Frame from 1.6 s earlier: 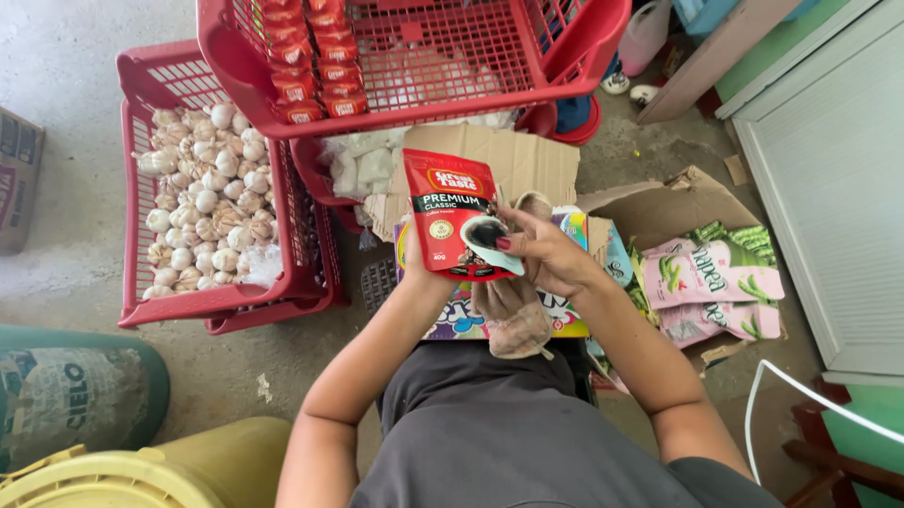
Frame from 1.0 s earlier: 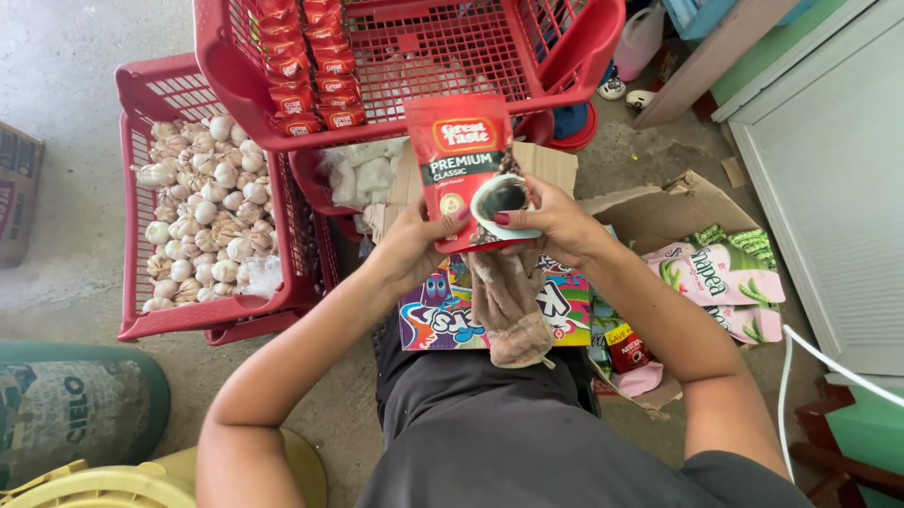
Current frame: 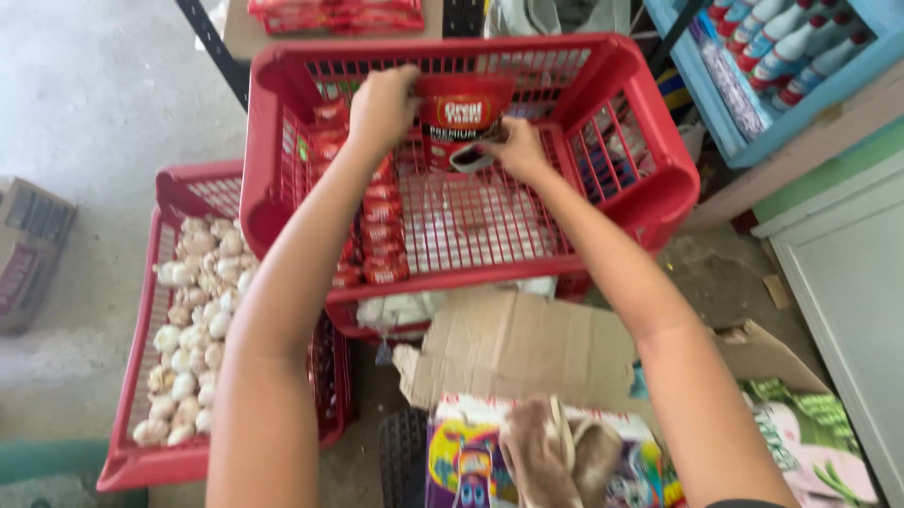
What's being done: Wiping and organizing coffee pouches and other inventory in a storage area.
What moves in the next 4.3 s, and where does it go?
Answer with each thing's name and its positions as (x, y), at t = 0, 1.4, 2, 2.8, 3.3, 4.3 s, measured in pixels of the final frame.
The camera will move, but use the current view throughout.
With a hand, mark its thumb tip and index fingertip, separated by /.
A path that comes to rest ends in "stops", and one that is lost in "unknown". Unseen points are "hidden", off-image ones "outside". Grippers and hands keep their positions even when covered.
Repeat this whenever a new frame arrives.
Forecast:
left hand: (419, 97)/(414, 83) (414, 93)/(421, 88) (411, 92)/(419, 87) (445, 66)/(443, 62) unknown
right hand: (476, 144)/(476, 130) (464, 140)/(466, 127) (465, 139)/(466, 124) (564, 153)/(564, 139) (757, 341)/(771, 331) (513, 435)/(515, 426)

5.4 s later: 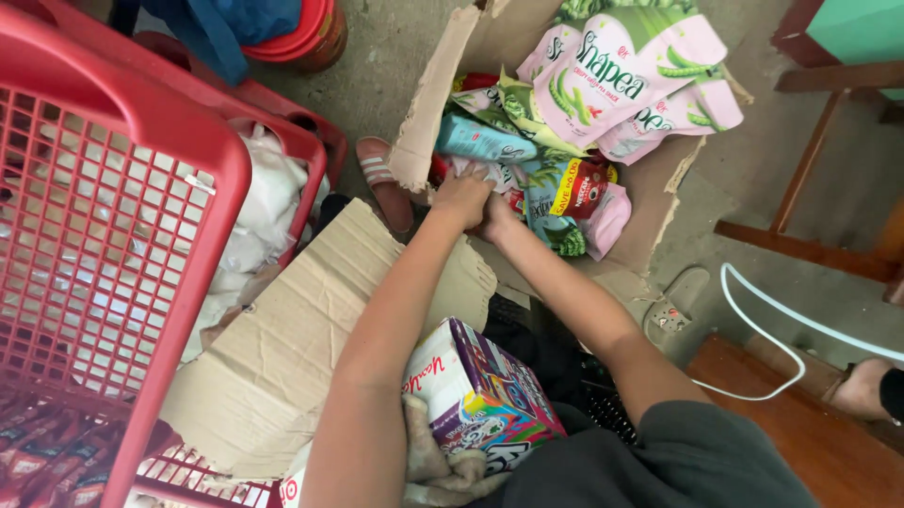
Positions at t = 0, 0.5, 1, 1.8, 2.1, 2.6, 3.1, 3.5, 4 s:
red Great Taste coffee pouch: hidden (504, 152) (360, 258) (203, 497) (224, 487) (234, 420) (188, 414) (325, 466) (324, 422)
brown wiping cloth: (441, 463) (441, 463) (441, 463) (329, 400) (356, 394) outside (257, 497) outside (346, 386)
left hand: (476, 198)/(490, 182) (495, 122)/(507, 111) (272, 490)/outside (277, 501)/(241, 487) (289, 498)/(247, 480) (294, 459)/(297, 396) (253, 481)/(249, 423) outside/(348, 428) (351, 467)/(316, 417)
right hand: (476, 181)/(458, 178) (590, 142)/(578, 155) (431, 321)/(426, 272) (362, 473)/(303, 457) (355, 429)/(314, 400) outside outside outside (341, 415)/(278, 372)

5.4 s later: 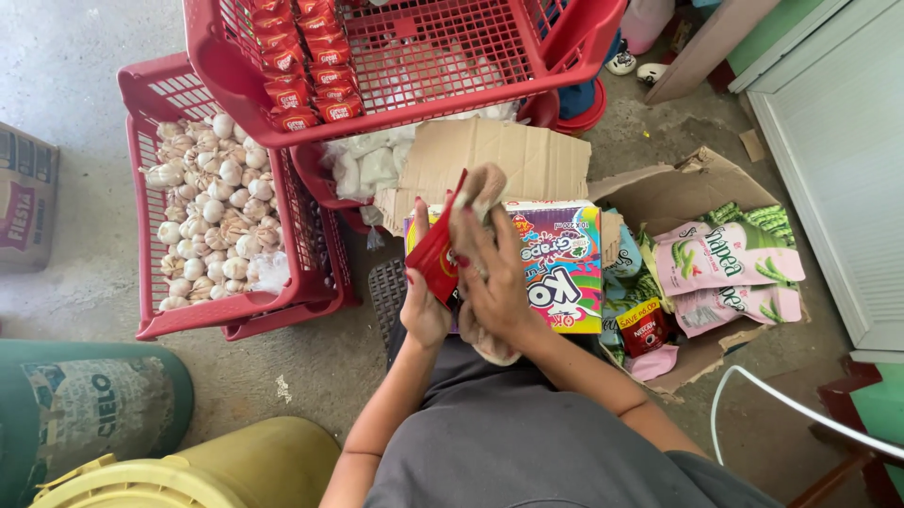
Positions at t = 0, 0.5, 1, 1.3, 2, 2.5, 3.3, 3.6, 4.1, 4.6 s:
red Great Taste coffee pouch: (439, 251) (428, 261) (458, 216) (463, 212) (423, 266) (436, 262) (437, 264) (441, 260) (433, 253) (441, 245)
brown wiping cloth: (480, 254) (473, 225) (456, 247) (452, 245) (463, 236) (487, 260) (487, 269) (522, 262) (476, 269) (462, 303)
left hand: (410, 268)/(424, 207) (382, 278)/(416, 208) (372, 267)/(400, 200) (377, 279)/(405, 204) (428, 281)/(409, 205) (423, 273)/(398, 201) (420, 268)/(430, 207) (399, 255)/(421, 203) (409, 259)/(433, 202) (397, 252)/(433, 201)
right hand: (463, 263)/(465, 218) (445, 269)/(441, 225) (431, 308)/(419, 272) (430, 302)/(418, 268) (444, 287)/(434, 249) (475, 237)/(489, 199) (475, 257)/(477, 244) (569, 229)/(563, 226) (453, 270)/(454, 236) (457, 282)/(454, 248)

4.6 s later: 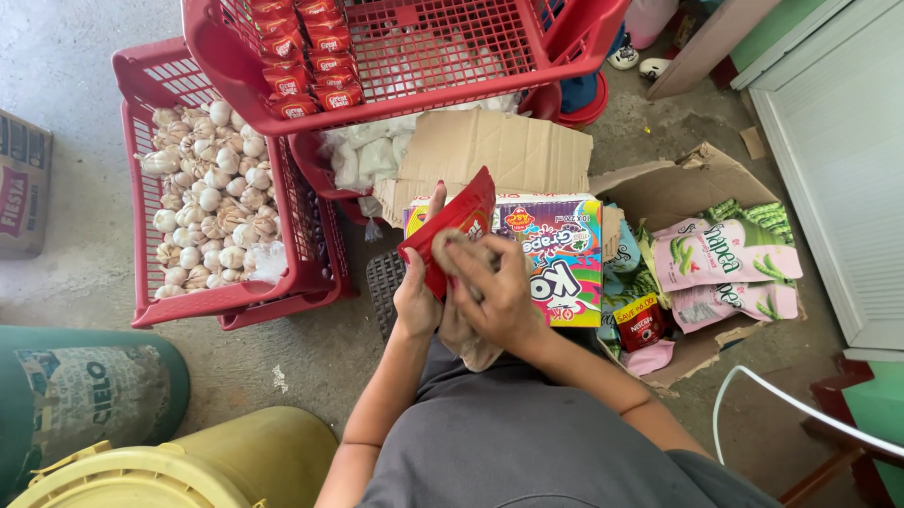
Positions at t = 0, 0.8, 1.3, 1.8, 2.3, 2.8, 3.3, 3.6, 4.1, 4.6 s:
red Great Taste coffee pouch: (448, 237) (447, 254) (441, 235) (454, 213) (388, 185) (387, 191) (439, 173) (463, 153) (441, 161) (442, 166)
brown wiping cloth: (468, 296) (498, 283) (485, 286) (470, 302) (469, 312) (491, 298) (480, 304) (467, 305) (477, 294) (479, 293)
left hand: (403, 243)/(440, 192) (393, 243)/(427, 194) (428, 257)/(435, 219) (411, 221)/(452, 219) (340, 210)/(369, 176) (319, 208)/(354, 170) (375, 209)/(406, 178) (451, 241)/(446, 206) (416, 211)/(403, 187) (419, 216)/(402, 190)
right hand: (463, 275)/(460, 240) (497, 222)/(503, 183) (479, 243)/(482, 205) (455, 268)/(448, 236) (444, 294)/(435, 268) (490, 246)/(490, 216) (508, 225)/(507, 207) (510, 230)/(513, 216) (487, 260)/(479, 239) (485, 269)/(475, 248)

